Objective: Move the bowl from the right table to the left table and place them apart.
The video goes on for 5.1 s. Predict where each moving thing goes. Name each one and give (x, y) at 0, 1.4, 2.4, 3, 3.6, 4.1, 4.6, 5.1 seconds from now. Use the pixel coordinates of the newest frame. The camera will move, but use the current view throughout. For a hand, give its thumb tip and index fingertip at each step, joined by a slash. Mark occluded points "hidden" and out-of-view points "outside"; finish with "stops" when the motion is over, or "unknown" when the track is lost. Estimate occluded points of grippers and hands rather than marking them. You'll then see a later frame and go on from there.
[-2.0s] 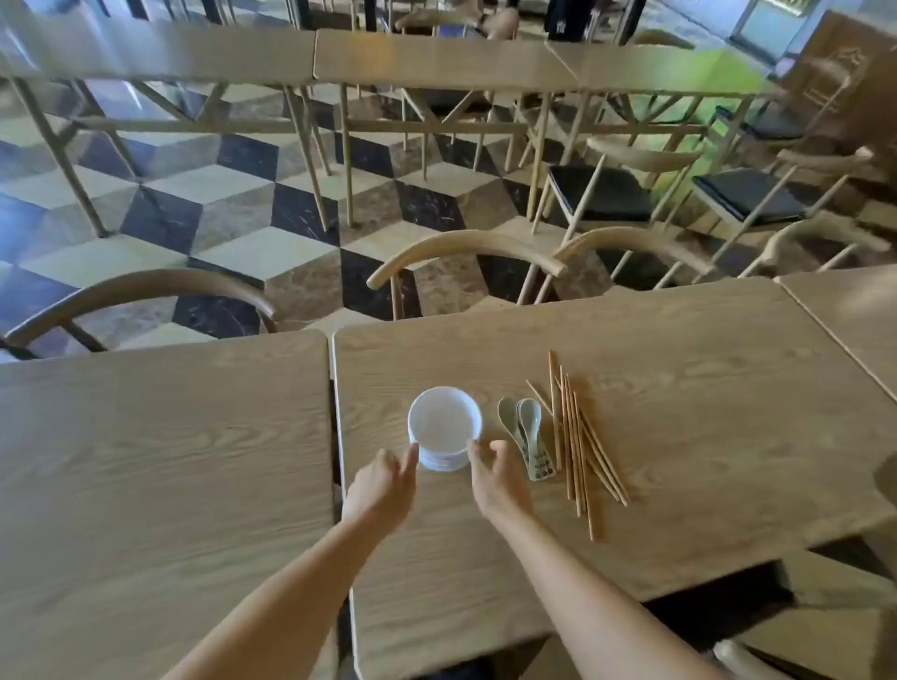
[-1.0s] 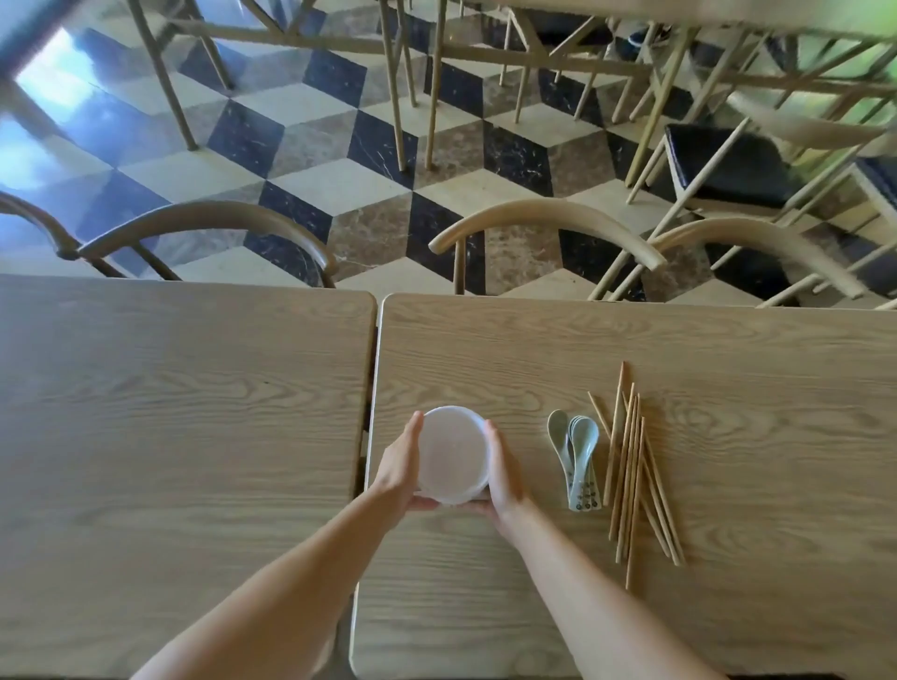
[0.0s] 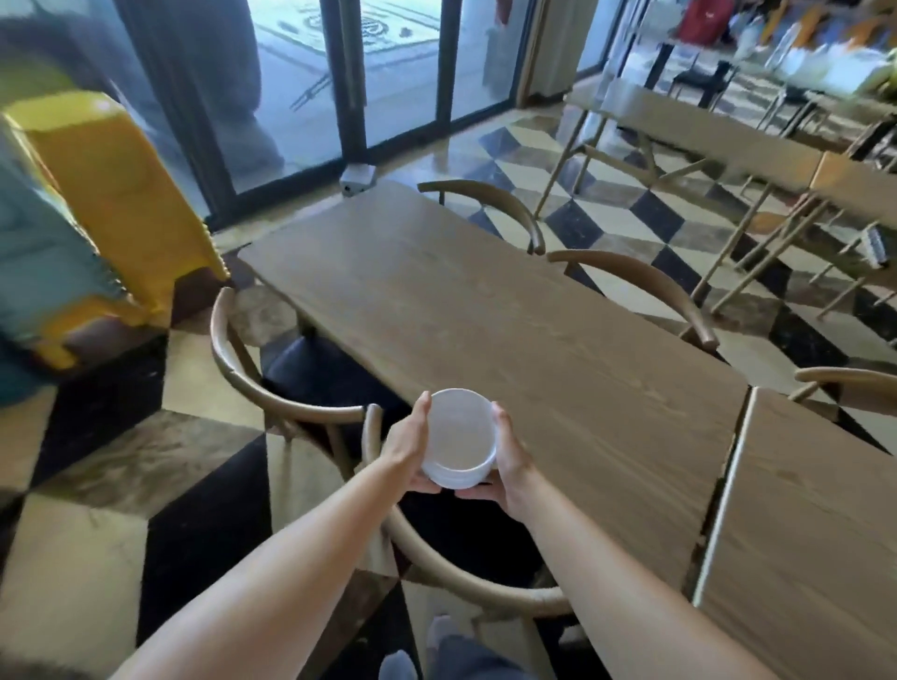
white bowl: (458, 432) (475, 293) (473, 278) (475, 279) (499, 394) (497, 403) (499, 395) (499, 395)
left hand: (430, 389)/(429, 421) (472, 261)/(469, 286) (435, 275)/(430, 281) (451, 351)/(430, 323) stops
right hand: (491, 404)/(467, 424) (498, 284)/(478, 294) (489, 277)/(502, 293) (493, 288)/(501, 286) (521, 419)/(525, 408) (519, 429)/(522, 419) (530, 378)/(546, 391) (492, 293)/(496, 298)

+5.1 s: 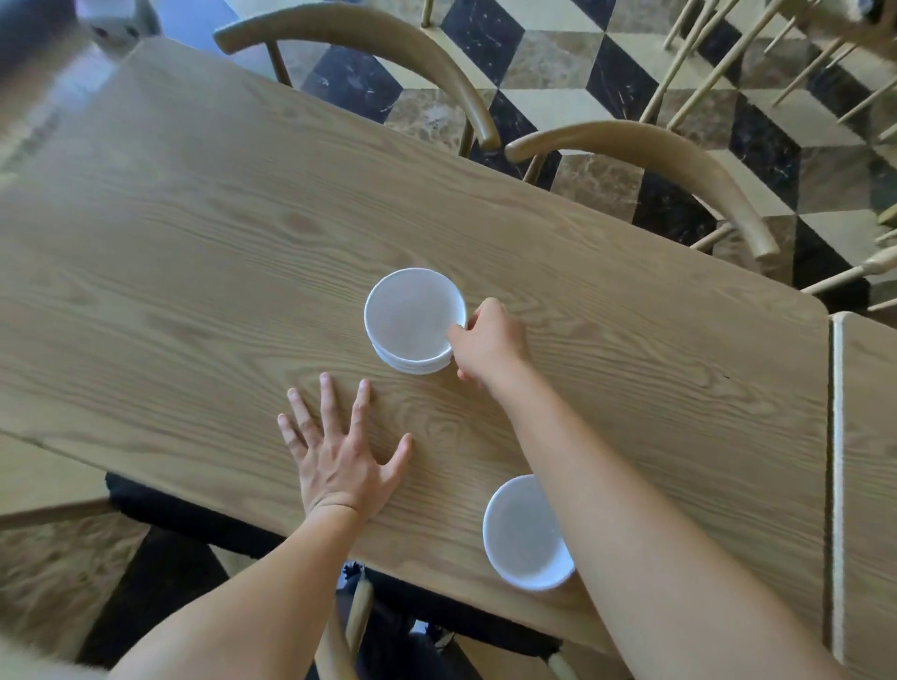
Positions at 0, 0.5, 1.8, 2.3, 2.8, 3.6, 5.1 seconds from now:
white bowl: (415, 315) (418, 314) (598, 253) stops
white bowl: (415, 362) (415, 362) (415, 362) (415, 362) (415, 362) (415, 362) (119, 367)
left hand: (409, 435)/(361, 382) (409, 435)/(361, 384) (410, 439)/(361, 390) (409, 439)/(360, 389) (412, 438)/(362, 386) (410, 435)/(362, 382) (63, 334)/(56, 288)
right hand: (461, 325)/(468, 328) (471, 323)/(463, 335) (596, 286)/(588, 288) (597, 308)/(593, 319) (578, 551)/(576, 538) (496, 362)/(507, 375) (187, 396)/(163, 392)

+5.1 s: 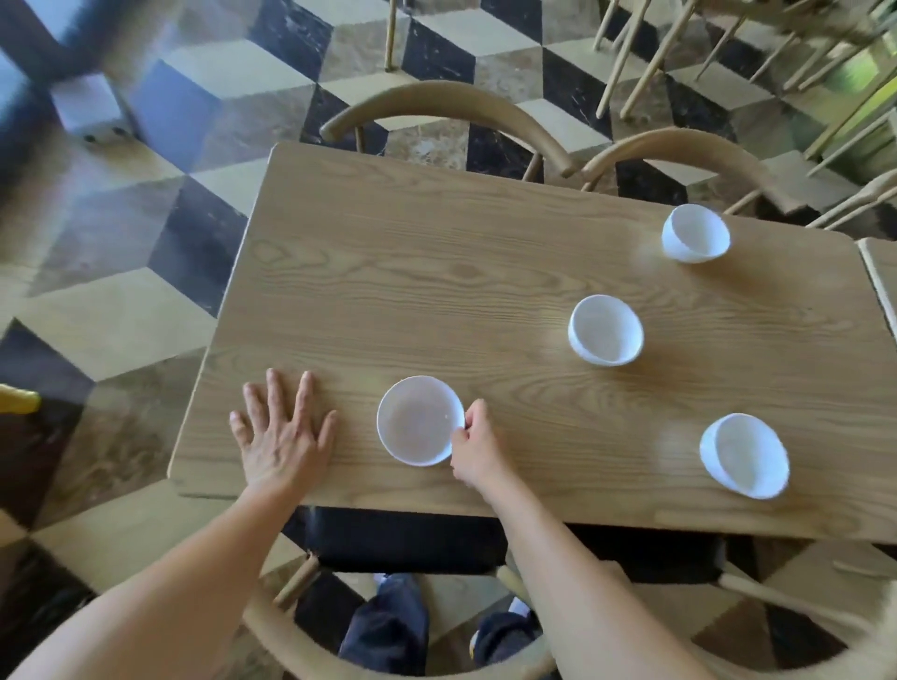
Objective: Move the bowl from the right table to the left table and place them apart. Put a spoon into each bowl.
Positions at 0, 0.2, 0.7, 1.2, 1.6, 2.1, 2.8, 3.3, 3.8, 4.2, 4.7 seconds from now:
white bowl: (605, 331) (605, 331) (605, 331) (593, 327) (431, 312) (433, 213) (431, 193) stops
left hand: (332, 412)/(304, 376) (333, 410)/(303, 375) (355, 360)/(324, 330) (362, 359)/(324, 330) (362, 357)/(324, 329) (362, 359)/(324, 334) (360, 360)/(324, 335) (365, 356)/(338, 332) (878, 611)/(842, 551) outside outside
right hand: (467, 430)/(465, 430) (467, 425)/(465, 423) (579, 368)/(575, 385) (590, 375)/(582, 362) (463, 341)/(466, 334) (460, 244)/(451, 238) (475, 237)/(472, 258) (572, 412)/(570, 430) outside outside outside

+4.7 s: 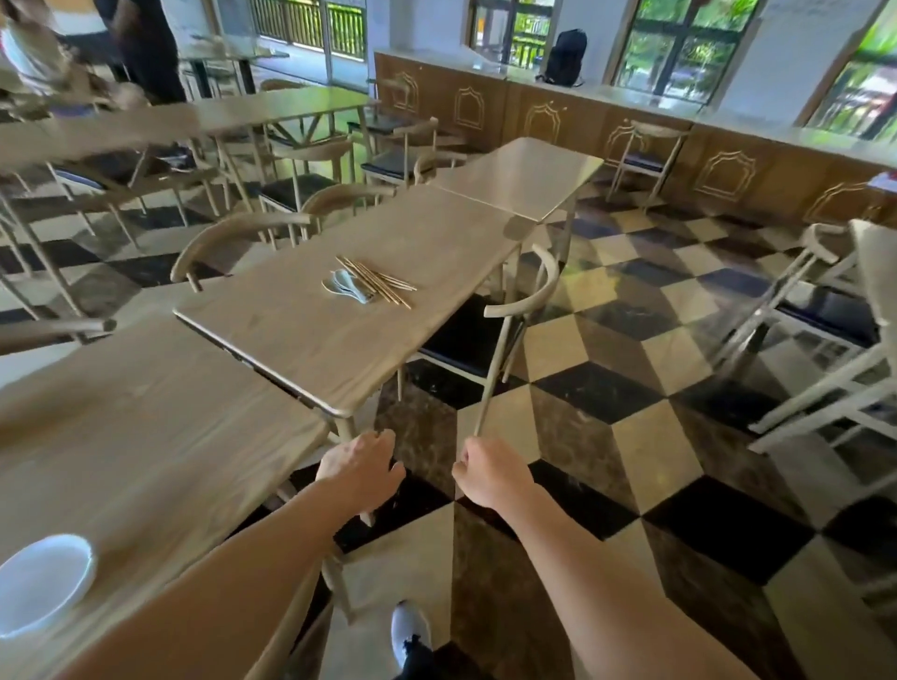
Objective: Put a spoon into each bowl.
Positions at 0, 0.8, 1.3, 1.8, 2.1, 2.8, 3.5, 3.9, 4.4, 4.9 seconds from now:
pale green soup spoon: (350, 286) (350, 286) (349, 280) (342, 298) (335, 301) (305, 433) (204, 567) (100, 550) (64, 570) (66, 568)
pale green soup spoon: hidden hidden hidden hidden hidden hidden hidden (81, 589) (2, 651) outside
left hand: (403, 455)/(390, 451) (373, 307)/(363, 315) (342, 280)/(340, 288) (343, 283)/(341, 287) (330, 288)/(335, 289) (312, 413)/(315, 412) (194, 552)/(189, 552) (79, 569)/(91, 565) (17, 631)/(24, 632) (5, 654)/(20, 641)
right hand: (452, 461)/(462, 462) (404, 303)/(407, 306) (353, 269)/(354, 271) (344, 282)/(339, 284) (330, 286)/(334, 282) (300, 415)/(296, 422) (241, 522)/(253, 531) (124, 510)/(136, 501) (88, 534)/(92, 529) (105, 512)/(131, 496)

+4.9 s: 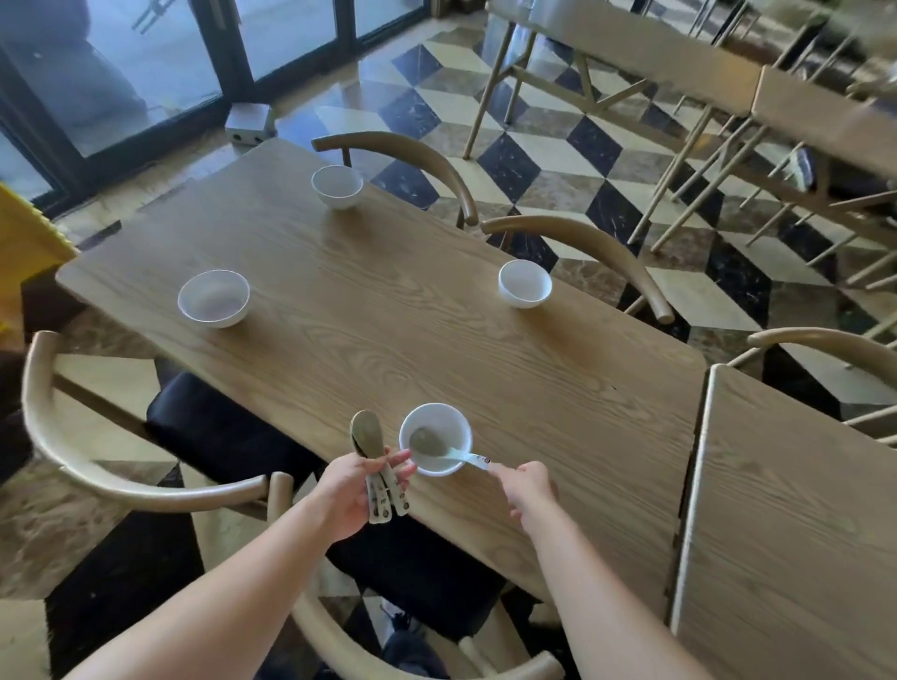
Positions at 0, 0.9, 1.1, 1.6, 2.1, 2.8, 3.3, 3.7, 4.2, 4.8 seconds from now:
pale green soup spoon: (378, 460) (53, 449) (54, 425) (182, 316) (210, 295) (220, 304) stops
pale green soup spoon: hidden hidden (68, 453) (136, 350) (157, 305) (168, 289) (177, 243) (296, 182) (343, 184) (348, 193)
pale green soup spoon: hidden hidden (27, 473) (103, 355) (135, 301) (130, 284) (124, 233) (234, 192) (294, 181) (278, 168)
left hand: (383, 467)/(393, 460) (54, 456)/(65, 454) (55, 455)/(76, 436) (121, 368)/(131, 347) (146, 312)/(162, 299) (155, 294)/(169, 289) (153, 254)/(174, 258) (250, 212)/(264, 212) (307, 191)/(312, 196) (295, 180)/(296, 184)
right hand: (491, 467)/(508, 476) (83, 475)/(83, 474) (102, 433)/(96, 431) (207, 332)/(204, 327) (233, 308)/(231, 304) (249, 316)/(245, 311) (175, 261)/(166, 257) (304, 188)/(299, 184) (354, 182)/(353, 184) (364, 202)/(364, 201)

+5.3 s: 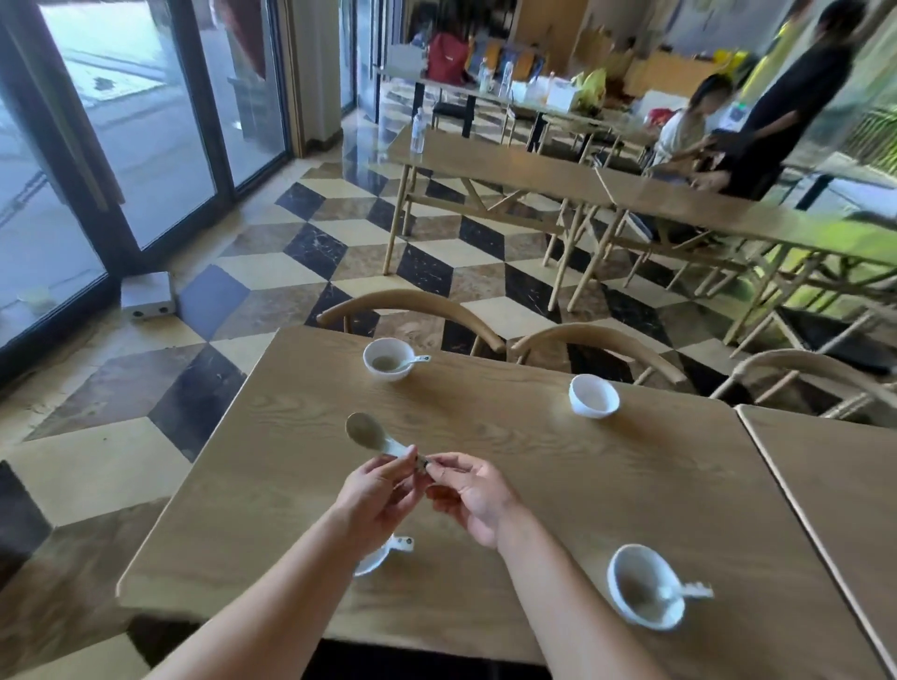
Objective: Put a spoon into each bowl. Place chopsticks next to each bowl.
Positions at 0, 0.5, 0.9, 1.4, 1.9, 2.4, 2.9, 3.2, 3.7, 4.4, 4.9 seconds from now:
pale green soup spoon: (384, 442) (561, 624) outside (689, 523) (636, 419) (605, 399) (604, 400) (606, 401) (606, 401) hidden hidden
left hand: (420, 454)/(416, 463) outside (595, 669)/(564, 663) (599, 516)/(557, 473) (563, 486)/(532, 456) (563, 481)/(531, 457) (563, 480)/(532, 455) (566, 480)/(535, 450) (742, 564)/(720, 553) outside outside
right hand: (424, 472)/(425, 465) (614, 675)/outside outside (737, 546)/(731, 551) (665, 428)/(662, 425) (628, 399)/(628, 400) (629, 404)/(633, 403) (676, 452)/(676, 452) (877, 627)/outside outside outside

